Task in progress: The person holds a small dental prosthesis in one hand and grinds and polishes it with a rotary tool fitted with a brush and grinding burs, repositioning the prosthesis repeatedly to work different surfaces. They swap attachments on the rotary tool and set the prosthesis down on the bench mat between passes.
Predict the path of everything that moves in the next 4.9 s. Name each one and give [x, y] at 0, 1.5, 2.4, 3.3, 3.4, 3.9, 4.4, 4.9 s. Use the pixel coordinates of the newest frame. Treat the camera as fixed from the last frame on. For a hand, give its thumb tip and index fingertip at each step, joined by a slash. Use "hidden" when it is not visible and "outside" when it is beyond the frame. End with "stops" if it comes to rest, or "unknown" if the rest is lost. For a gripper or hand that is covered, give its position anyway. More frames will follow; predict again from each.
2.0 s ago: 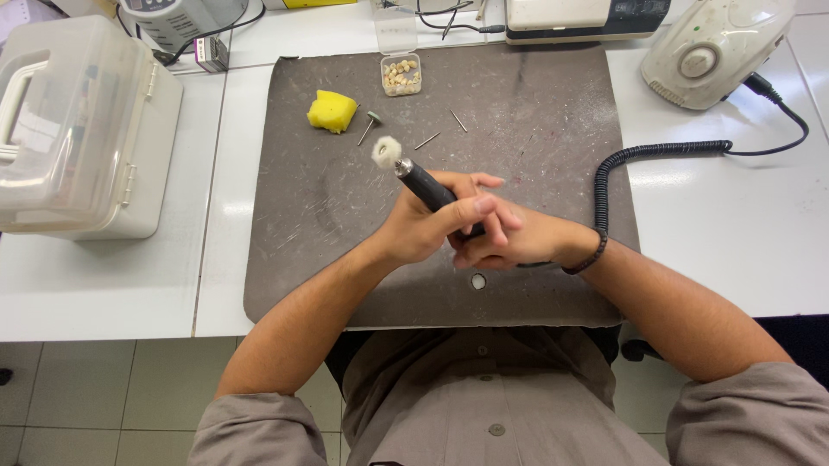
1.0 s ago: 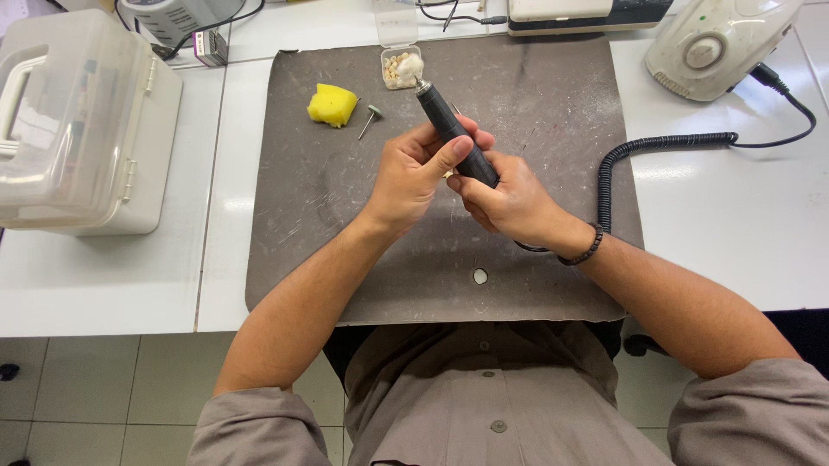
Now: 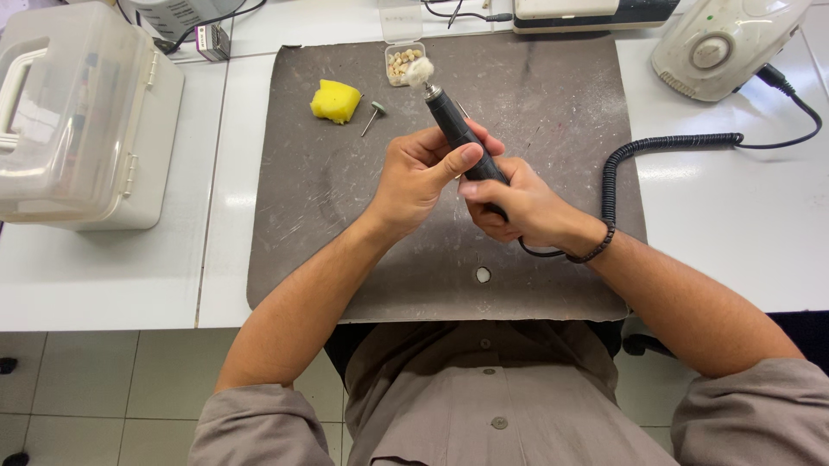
black rotary handpiece: [465, 142] [474, 141] [471, 134] [440, 177] [438, 175] [431, 174] [439, 165] [454, 147]
white polishing brush attachment: [420, 73] [425, 58] [429, 54] [378, 107] [381, 109] [379, 116] [386, 106] [406, 77]
left hand: [473, 150]/[485, 140] [467, 144]/[484, 123] [471, 143]/[483, 118] [464, 143]/[474, 171] [459, 144]/[469, 172] [457, 149]/[459, 179] [461, 130]/[496, 149] [402, 91]/[399, 56]
right hand: [464, 186]/[492, 208] [504, 124]/[483, 191] [505, 125]/[485, 188] [465, 167]/[454, 213] [464, 168]/[444, 195] [455, 180]/[432, 186] [465, 162]/[467, 212] [473, 144]/[470, 194]

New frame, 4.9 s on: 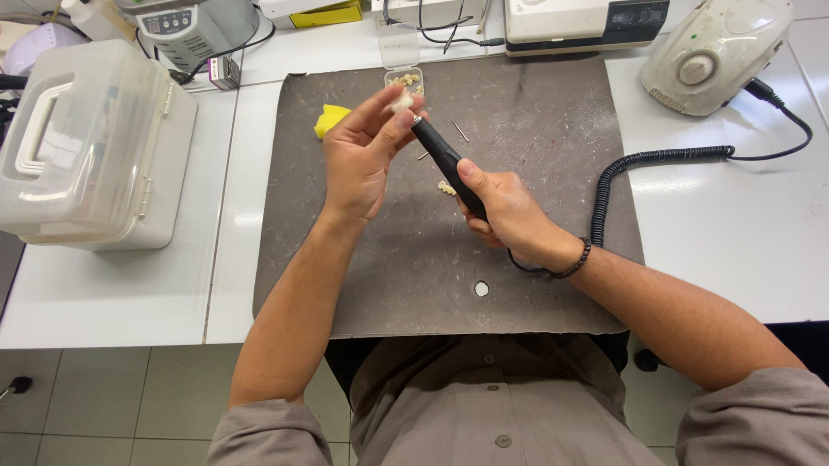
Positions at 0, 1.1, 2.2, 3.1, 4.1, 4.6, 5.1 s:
black rotary handpiece: [451, 166] [467, 156] [506, 204] [526, 258] [744, 154] [702, 80] [619, 90]
white polishing brush attachment: [403, 101] [420, 80] hidden [447, 255] [352, 196] [352, 196] hidden
small clear box of dental crowns: [405, 80] [405, 80] [405, 80] [405, 80] [405, 80] [405, 80] [415, 129]
left hand: [399, 115]/[397, 82] [453, 158]/[462, 125] [430, 211]/[417, 215] [429, 256]/[411, 261] [354, 161]/[347, 139] [375, 90]/[378, 68] [412, 147]/[412, 136]
right hand: [469, 162]/[468, 210] [491, 141]/[481, 202] [516, 231]/[556, 211] [536, 283]/[568, 263] [791, 160]/[718, 186] [749, 85]/[673, 67] [657, 90]/[583, 96]

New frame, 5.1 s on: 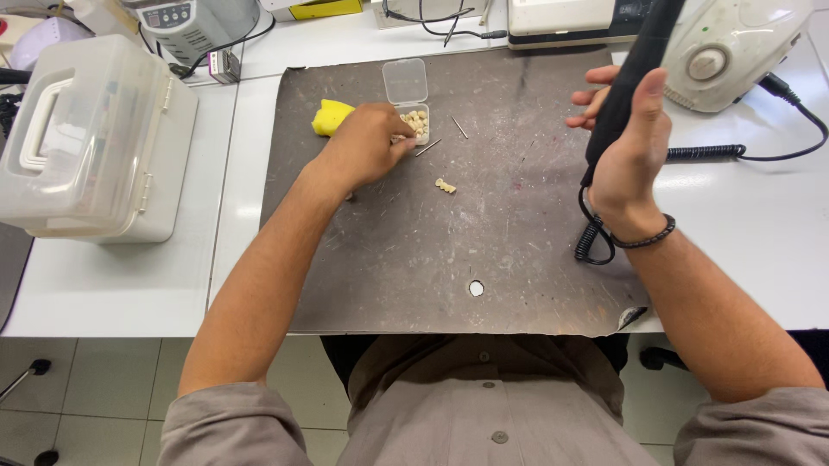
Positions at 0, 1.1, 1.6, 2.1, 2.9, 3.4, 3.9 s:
black rotary handpiece: [628, 84] [526, 116] [527, 114] [525, 115] [527, 114] stops
small clear box of dental crowns: [413, 124] [405, 131] [385, 133] stops
left hand: [413, 141]/[412, 130] [426, 131]/[424, 115] [413, 117]/[418, 106] [421, 128]/[421, 124] [416, 131]/[413, 125] [386, 103]/[384, 73] [399, 105]/[396, 78]
right hand: [668, 85]/[591, 89] [541, 106]/[512, 146] [540, 104]/[511, 145] [539, 107]/[513, 151] [542, 104]/[516, 149] stops

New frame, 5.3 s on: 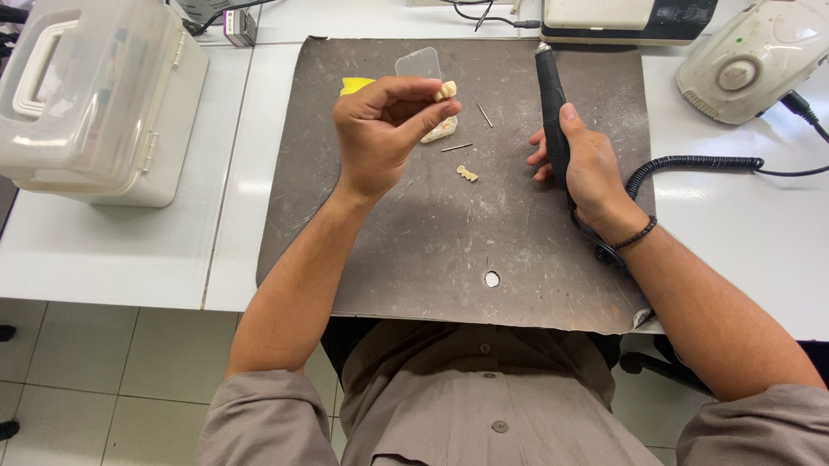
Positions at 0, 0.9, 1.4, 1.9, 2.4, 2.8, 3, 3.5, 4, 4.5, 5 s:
black rotary handpiece: [554, 113] [550, 122] [553, 111] [589, 112] [596, 112] [602, 110] [607, 113] [603, 120] [600, 117] [591, 116] [577, 134]
short ivory dental prosthesis: [446, 91] [505, 195] [508, 173] [511, 146] [510, 150] [512, 149] [513, 150] [511, 153] [512, 152] [513, 152] [509, 161]
left hand: [442, 104]/[442, 89] [450, 127]/[442, 129] [511, 206]/[526, 197] [496, 145]/[504, 147] [495, 152]/[510, 147] [496, 152]/[511, 149] [497, 153]/[514, 151] [496, 155]/[511, 153] [495, 153]/[511, 152] [502, 158]/[516, 150] [498, 150]/[511, 159]
right hand: [571, 106]/[536, 149] [517, 152]/[540, 154] [535, 148]/[540, 142] [523, 155]/[551, 148] [523, 156]/[550, 151] [525, 155]/[553, 149] [526, 153]/[555, 146] [523, 160]/[552, 152] [523, 160]/[551, 154] [519, 161]/[549, 157] [517, 167]/[540, 167]

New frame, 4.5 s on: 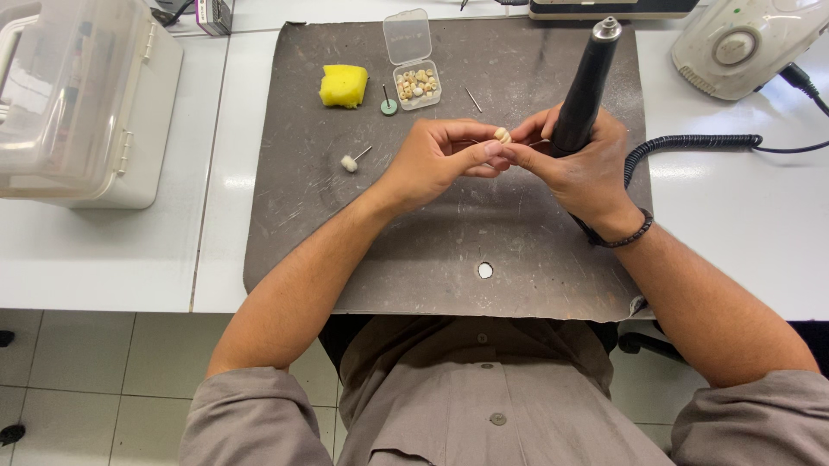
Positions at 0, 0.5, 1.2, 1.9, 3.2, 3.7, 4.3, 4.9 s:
black rotary handpiece: [583, 96] [569, 114] [569, 135] [562, 139] [552, 157] [560, 146] [552, 99] [517, 129]
white polishing brush attachment: [351, 162] [351, 162] [351, 162] [351, 162] [351, 162] [351, 162] [352, 162] [421, 93]
short ivory dental prosthesis: [503, 135] [498, 144] [502, 144] [501, 144] [498, 147] [504, 206] stops
left hand: [493, 142]/[507, 134] [488, 134]/[503, 143] [466, 107]/[500, 142] [452, 99]/[495, 145] [474, 133]/[495, 140] [479, 166]/[479, 164] [354, 178]/[354, 155] [430, 93]/[446, 65]
right hand: [511, 145]/[541, 139] [508, 151]/[532, 150] [506, 151]/[536, 158] [504, 153]/[532, 163] [503, 156]/[527, 156] [517, 139]/[541, 144] [518, 123]/[550, 130] [501, 146]/[532, 141]

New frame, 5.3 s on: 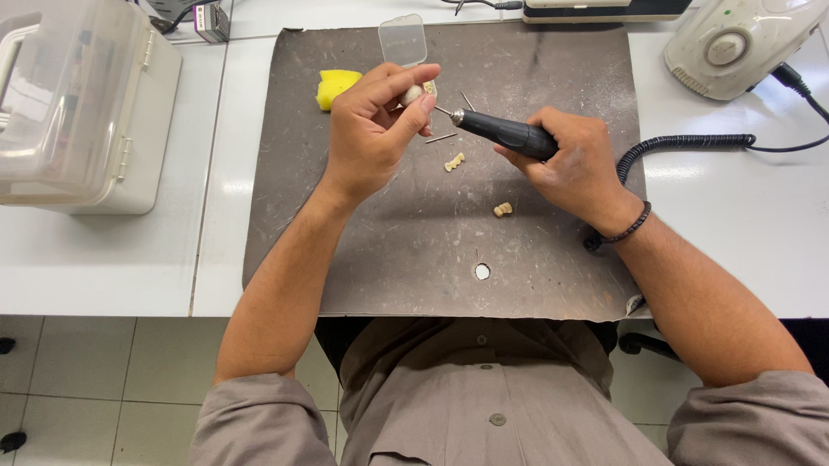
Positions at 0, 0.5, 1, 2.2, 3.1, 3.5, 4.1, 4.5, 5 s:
black rotary handpiece: [512, 135] [510, 135] [510, 132] [521, 118] [513, 128] [511, 129] [513, 129] [516, 123] [508, 130]
white polishing brush attachment: [413, 96] [413, 95] [412, 97] [417, 146] stops
thin metal grinding bur: [440, 137] [440, 137] [440, 137] [431, 79] [440, 91] [440, 91] [445, 94] [450, 82] [449, 87]
left hand: [431, 102]/[438, 72] [428, 103]/[436, 73] [430, 105]/[437, 78] [430, 94]/[438, 89] [434, 95]/[429, 73] [434, 95]/[426, 75] [429, 88]/[443, 84] [431, 84]/[445, 74] [433, 82]/[445, 76]
right hand: [496, 152]/[524, 146] [495, 152]/[524, 146] [499, 146]/[529, 141] [504, 136]/[532, 132] [499, 146]/[527, 143] [496, 148]/[526, 146] [498, 146]/[530, 144] [499, 144]/[533, 146] [494, 158]/[525, 161]

